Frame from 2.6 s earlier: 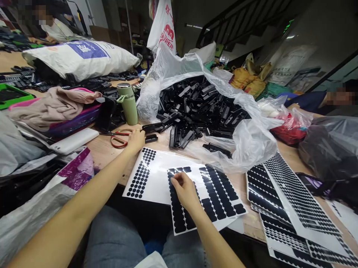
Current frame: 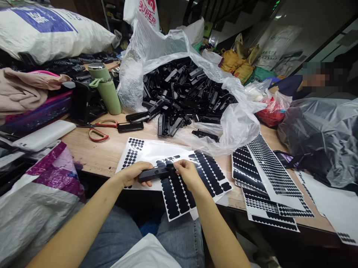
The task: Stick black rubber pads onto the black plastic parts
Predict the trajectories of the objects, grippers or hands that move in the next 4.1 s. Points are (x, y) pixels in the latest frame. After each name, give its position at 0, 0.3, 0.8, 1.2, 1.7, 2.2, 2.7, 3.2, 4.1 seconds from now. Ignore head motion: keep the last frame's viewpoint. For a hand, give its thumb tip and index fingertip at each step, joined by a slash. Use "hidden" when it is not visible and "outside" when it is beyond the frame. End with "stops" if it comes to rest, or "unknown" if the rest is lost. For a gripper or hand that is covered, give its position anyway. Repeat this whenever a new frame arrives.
black plastic part: (155, 173) (155, 177) (155, 179) (156, 179) (154, 182) (155, 181) (155, 182) (160, 181) (164, 184)
left hand: (155, 166)/(155, 172) (156, 168)/(154, 175) (158, 170)/(154, 177) (159, 170)/(154, 177) (161, 171)/(159, 178) (161, 171)/(158, 178) (161, 173)/(158, 179) (163, 176)/(165, 175) (166, 179)/(170, 176)
right hand: (175, 162)/(176, 166) (171, 169)/(173, 173) (172, 172)/(173, 176) (175, 172)/(175, 176) (168, 180)/(162, 179) (168, 183)/(162, 176) (166, 183)/(162, 183) (171, 169)/(167, 173) (171, 170)/(172, 174)

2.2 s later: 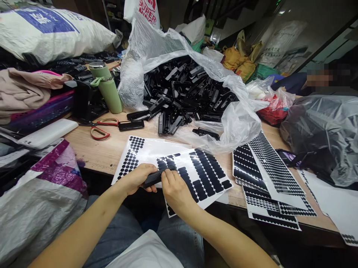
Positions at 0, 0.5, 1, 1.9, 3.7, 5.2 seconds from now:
black plastic part: (154, 178) (155, 178) (159, 178) (164, 180) hidden hidden
black plastic part: (131, 125) (131, 125) (131, 125) (131, 125) hidden (146, 160)
left hand: (161, 168)/(158, 175) (161, 170)/(157, 175) (163, 173)/(165, 172) (166, 175)/(170, 173) unknown
right hand: (167, 179)/(162, 173) (166, 179)/(162, 179) (171, 166)/(167, 170) (171, 167)/(172, 170) (163, 171)/(164, 172) (151, 155)/(150, 160)

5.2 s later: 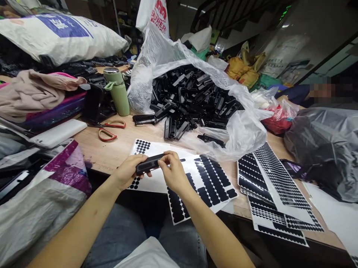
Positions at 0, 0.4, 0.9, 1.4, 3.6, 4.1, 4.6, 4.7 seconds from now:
black plastic part: (151, 164) (159, 166) (163, 174) (166, 174) hidden hidden hidden hidden
black plastic part: (144, 118) (144, 118) (144, 118) (144, 118) (141, 114) (123, 144) (152, 143) (158, 144)
black plastic part: (145, 122) (145, 122) (145, 122) (145, 122) (144, 116) (124, 154) (166, 153) (166, 153)
left hand: (149, 157)/(152, 163) (158, 160)/(160, 166) (160, 168)/(162, 174) (165, 167)/(169, 173) (143, 122)/(140, 114) (122, 142)/(127, 144) (158, 140)/(158, 146) (162, 139)/(162, 145)
right hand: (161, 160)/(160, 164) (170, 163)/(170, 164) (184, 160)/(185, 159) (175, 172)/(175, 177) (180, 174)/(180, 175) (145, 165)/(143, 167) (172, 142)/(172, 146) (175, 146)/(176, 150)

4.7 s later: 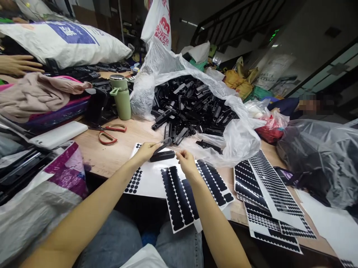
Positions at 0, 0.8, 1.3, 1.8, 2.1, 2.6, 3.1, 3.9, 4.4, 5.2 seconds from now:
black plastic part: (159, 147) (152, 152) (159, 151) (160, 152) (161, 152) (161, 152) (161, 151) (162, 167) (164, 175) (168, 176)
left hand: (163, 143)/(163, 149) (148, 149)/(151, 151) (158, 147)/(159, 150) (159, 148)/(161, 151) (159, 148)/(160, 151) (160, 148)/(160, 152) (160, 148)/(160, 152) (166, 158)/(168, 165) (169, 165)/(168, 176) (168, 169)/(166, 180)
right hand: (176, 150)/(177, 154) (180, 150)/(179, 152) (174, 152)/(177, 153) (175, 154)/(177, 155) (176, 154)/(178, 154) (181, 155)/(181, 157) (179, 160)/(177, 160) (176, 162)/(177, 166) (175, 170)/(177, 175) (190, 175)/(193, 175)

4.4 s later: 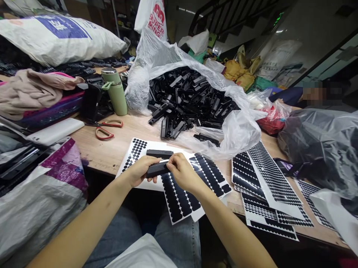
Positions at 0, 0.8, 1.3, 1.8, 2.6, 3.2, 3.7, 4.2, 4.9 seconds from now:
black plastic part: (158, 169) (163, 170) (164, 171) (165, 176) (164, 179) (149, 180) hidden hidden hidden
black plastic part: (159, 154) (159, 154) (159, 154) (159, 154) (159, 154) (159, 154) (159, 154) (152, 147) (145, 161)
left hand: (162, 158)/(162, 169) (162, 163)/(160, 173) (164, 163)/(164, 172) (165, 167)/(163, 177) (165, 170)/(162, 180) (141, 169)/(139, 179) (86, 160)/(87, 155) (149, 154)/(149, 144) (149, 168)/(154, 157)
right hand: (168, 163)/(170, 168) (186, 168)/(188, 169) (186, 172)/(187, 174) (181, 170)/(182, 175) (180, 175)/(181, 178) (173, 173)/(181, 172) (163, 175)/(165, 175) (139, 166)/(137, 165) (153, 159)/(152, 162)

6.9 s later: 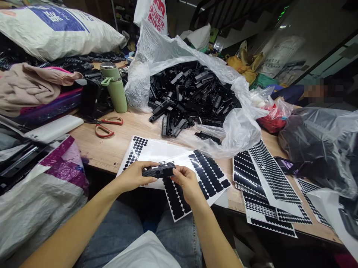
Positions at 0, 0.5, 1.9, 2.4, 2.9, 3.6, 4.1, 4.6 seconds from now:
white and purple woven sack: (40, 195) (40, 195) outside outside (15, 237) (36, 203) stops
left hand: (156, 179)/(161, 166) (156, 180)/(161, 167) outside unknown
right hand: (173, 168)/(174, 171) (173, 170)/(173, 172) (11, 217)/outside (38, 213)/(38, 220) (23, 251)/(31, 257) (51, 217)/(34, 191) (178, 227)/(171, 203) (154, 149)/(152, 149)

